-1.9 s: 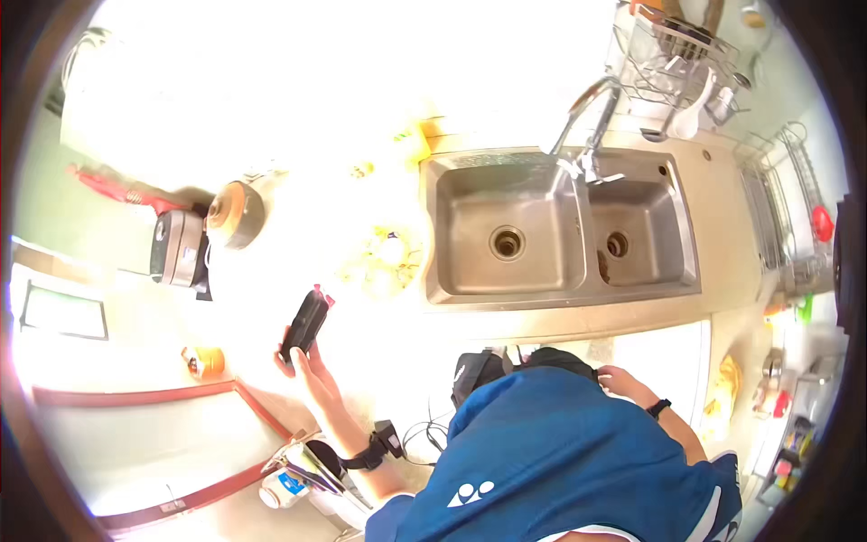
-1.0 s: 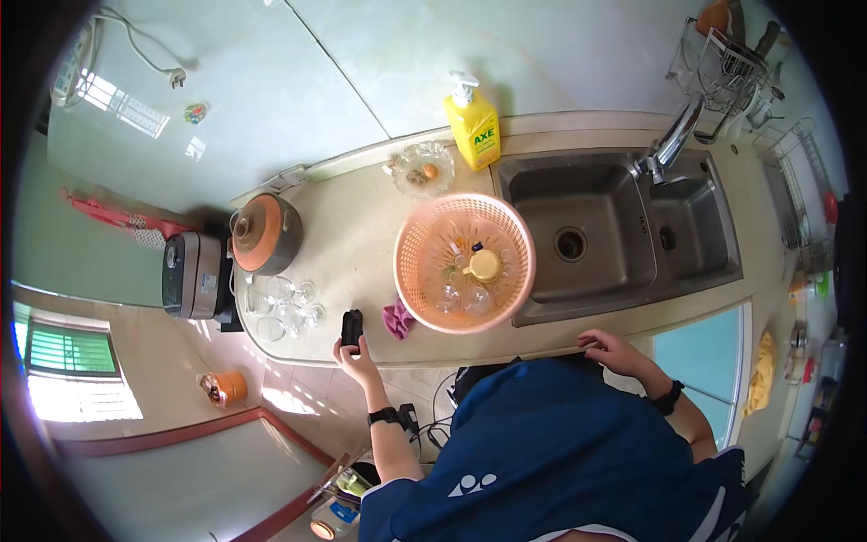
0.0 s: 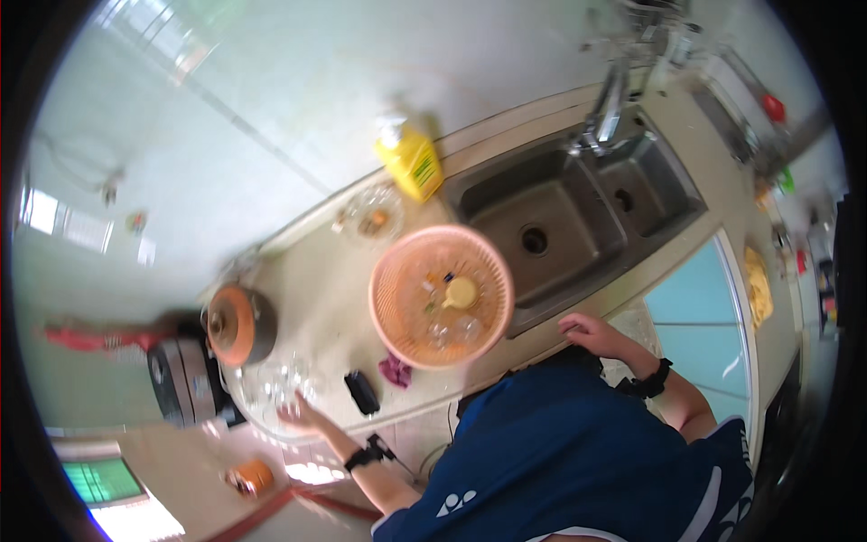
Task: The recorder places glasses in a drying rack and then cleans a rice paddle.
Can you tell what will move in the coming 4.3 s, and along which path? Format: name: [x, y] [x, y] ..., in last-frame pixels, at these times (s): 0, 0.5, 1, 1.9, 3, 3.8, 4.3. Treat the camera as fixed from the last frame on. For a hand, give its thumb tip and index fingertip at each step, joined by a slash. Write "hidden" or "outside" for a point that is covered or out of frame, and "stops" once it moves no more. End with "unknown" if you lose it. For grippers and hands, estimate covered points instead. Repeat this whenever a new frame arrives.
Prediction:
clear wine glass: [294, 398] [378, 373] [516, 332] [723, 216] [713, 106] [703, 88] hidden
left hand: [295, 393]/[275, 408] [404, 379]/[341, 347] [535, 349]/[511, 303] [731, 234]/[722, 198] [689, 203]/[680, 189] [687, 203]/[679, 191] [685, 204]/[676, 195]
right hand: [569, 334]/[561, 323] [501, 342]/[488, 317] [508, 343]/[501, 326] [728, 237]/[720, 226] [723, 110]/[723, 110] [695, 92]/[695, 89] [708, 107]/[713, 105]

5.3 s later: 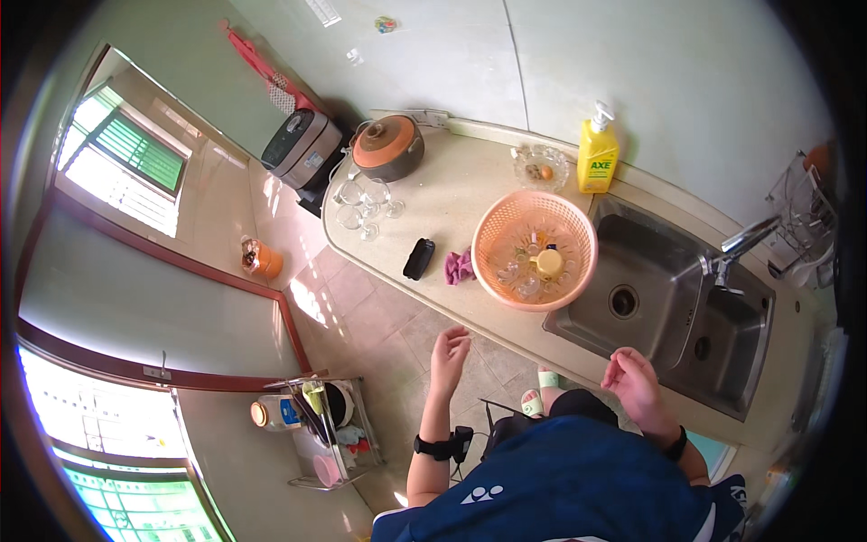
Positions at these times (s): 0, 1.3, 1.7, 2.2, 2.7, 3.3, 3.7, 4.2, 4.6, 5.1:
clear wine glass: [356, 221] [342, 224] [437, 286] [642, 470] [766, 445] hidden [821, 378] hidden hidden hidden
left hand: [467, 341]/[462, 329] [360, 244]/[351, 219] [447, 314]/[465, 266] [613, 447]/[652, 430] [704, 438]/[735, 410] [726, 402]/[735, 384] [738, 401]/[742, 386] [741, 398]/[744, 386] [743, 396]/[746, 385] [749, 396]/[753, 387]
right hand: [623, 356]/[616, 359] [410, 283]/[400, 286] [486, 300]/[453, 285] [652, 454]/[639, 434] [759, 443]/[753, 432] unknown

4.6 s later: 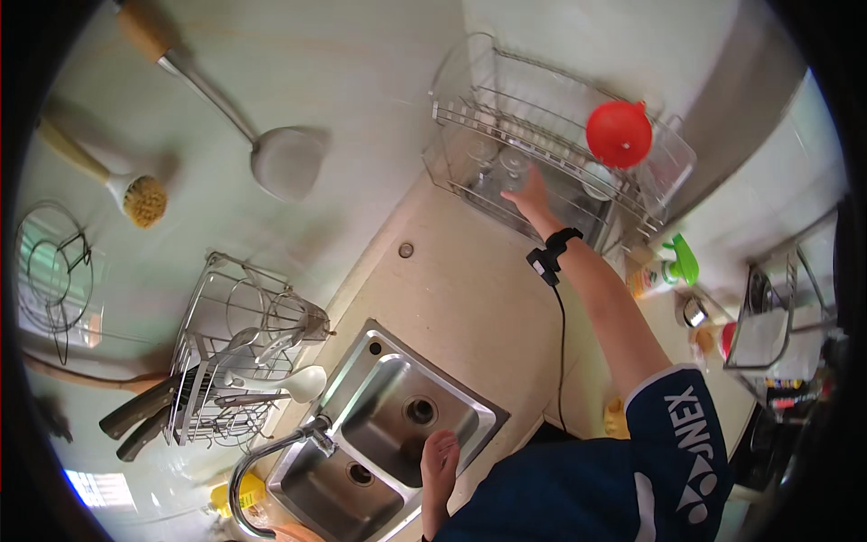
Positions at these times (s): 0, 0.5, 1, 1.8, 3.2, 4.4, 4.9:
metal spoon: [595, 282] [595, 282] [597, 267] [358, 248] [251, 267] [257, 308] [257, 308]
left hand: [456, 447]/[448, 433] [459, 441]/[454, 423] [463, 449]/[457, 435] [454, 470]/[444, 458] [433, 493]/[422, 483] outside outside
right hand: [506, 191]/[524, 168] [601, 286]/[608, 277] [592, 280]/[591, 277] [367, 280]/[362, 272] [264, 260]/[263, 260] [399, 466]/[381, 427] outside

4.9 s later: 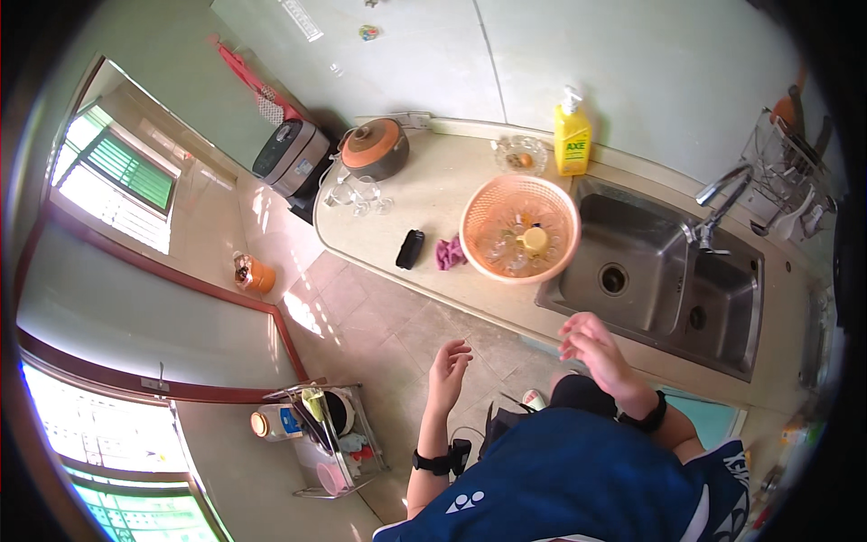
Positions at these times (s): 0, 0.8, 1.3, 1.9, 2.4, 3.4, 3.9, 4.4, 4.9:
clear wine glass: [373, 195] [373, 195] [390, 208] [357, 200] [429, 318] [778, 400] [818, 361] [817, 351] [818, 348]
clear wine glass: [347, 198] [347, 198] [354, 204] [335, 196] [400, 244] [696, 321] [733, 317] [768, 335] [783, 334]
left hand: [466, 356]/[464, 342] [358, 244]/[344, 232] [368, 227]/[367, 207] [349, 219]/[350, 200] [410, 265]/[420, 232] [667, 343]/[681, 317] [706, 339]/[705, 308] [740, 356]/[740, 325] [755, 357]/[759, 327]
right hand: [578, 335]/[574, 323] [384, 248]/[401, 236] [411, 213]/[395, 217] [377, 196]/[358, 205] [469, 306]/[445, 297] [769, 405]/[764, 389] [817, 365]/[812, 359] [816, 354]/[811, 353] [808, 341]/[812, 346]

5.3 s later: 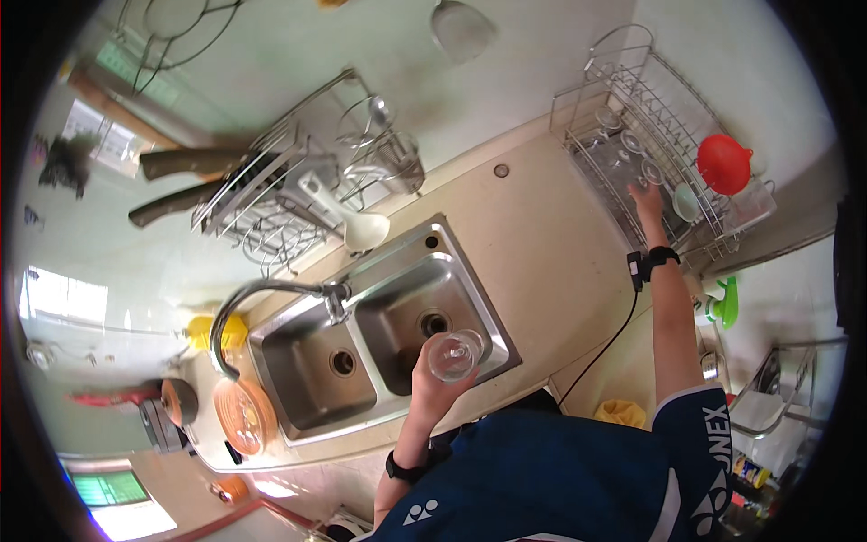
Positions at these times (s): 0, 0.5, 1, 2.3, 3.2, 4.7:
clear wine glass: [454, 355] [436, 383] [513, 369] [670, 209] hidden [647, 219]
pink plastic colander with small dishes: [245, 413] [245, 413] [245, 413] [245, 413] [245, 413] [265, 428]
left hand: [474, 371]/[447, 337] [461, 394]/[438, 360] [511, 361]/[502, 326] [468, 376]/[463, 353] [286, 454]/[281, 449] [246, 427]/[250, 425]
right hand: [629, 187]/[645, 176] [632, 193]/[655, 184] [515, 323]/[490, 336] [643, 206]/[657, 205] [609, 224]/[614, 213] [294, 413]/[300, 396]

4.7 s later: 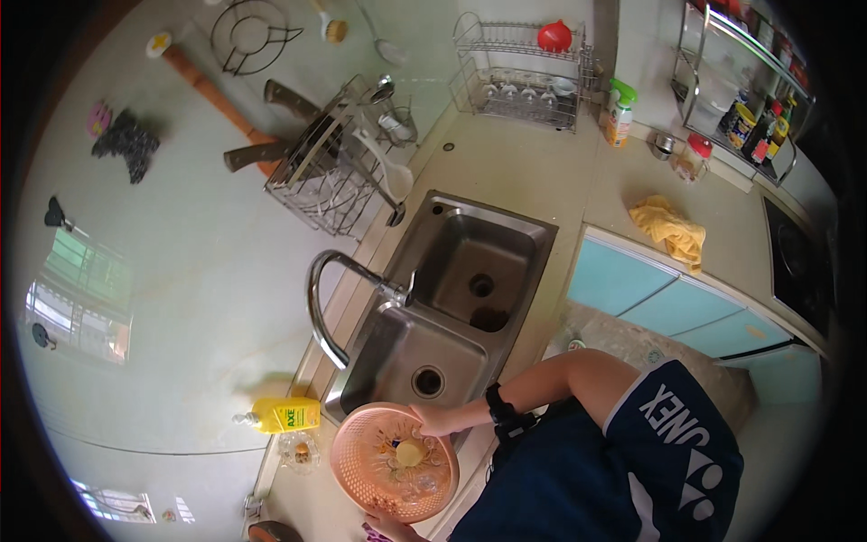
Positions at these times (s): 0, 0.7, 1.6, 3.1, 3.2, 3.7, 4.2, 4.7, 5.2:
pink plastic colander with small dishes: [394, 462] [528, 235] [512, 142] [497, 155] stops
left hand: [369, 504]/[372, 503] [480, 319]/[464, 315] [477, 381]/[460, 385] outside outside outside outside outside outside
right hand: [414, 434]/[409, 414] [573, 225]/[560, 213] [548, 159]/[548, 153] [449, 533]/[424, 532] [445, 539]/[421, 538] outside outside outside outside

